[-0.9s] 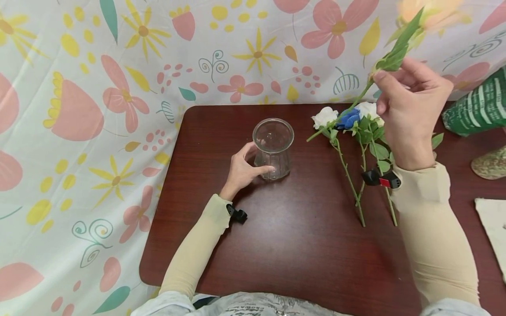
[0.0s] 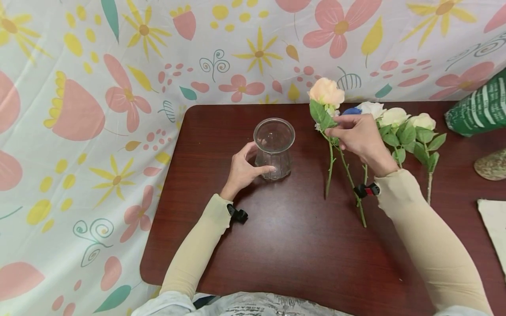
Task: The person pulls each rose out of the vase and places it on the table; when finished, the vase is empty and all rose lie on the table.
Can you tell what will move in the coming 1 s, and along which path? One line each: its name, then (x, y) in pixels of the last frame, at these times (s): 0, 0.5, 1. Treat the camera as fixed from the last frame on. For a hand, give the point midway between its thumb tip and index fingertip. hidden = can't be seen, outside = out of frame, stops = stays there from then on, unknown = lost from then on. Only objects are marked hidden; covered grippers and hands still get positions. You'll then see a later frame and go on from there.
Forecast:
peach rose with green stem: (327, 132) (317, 146) (315, 152)
right hand: (335, 125) (324, 140) (322, 145)

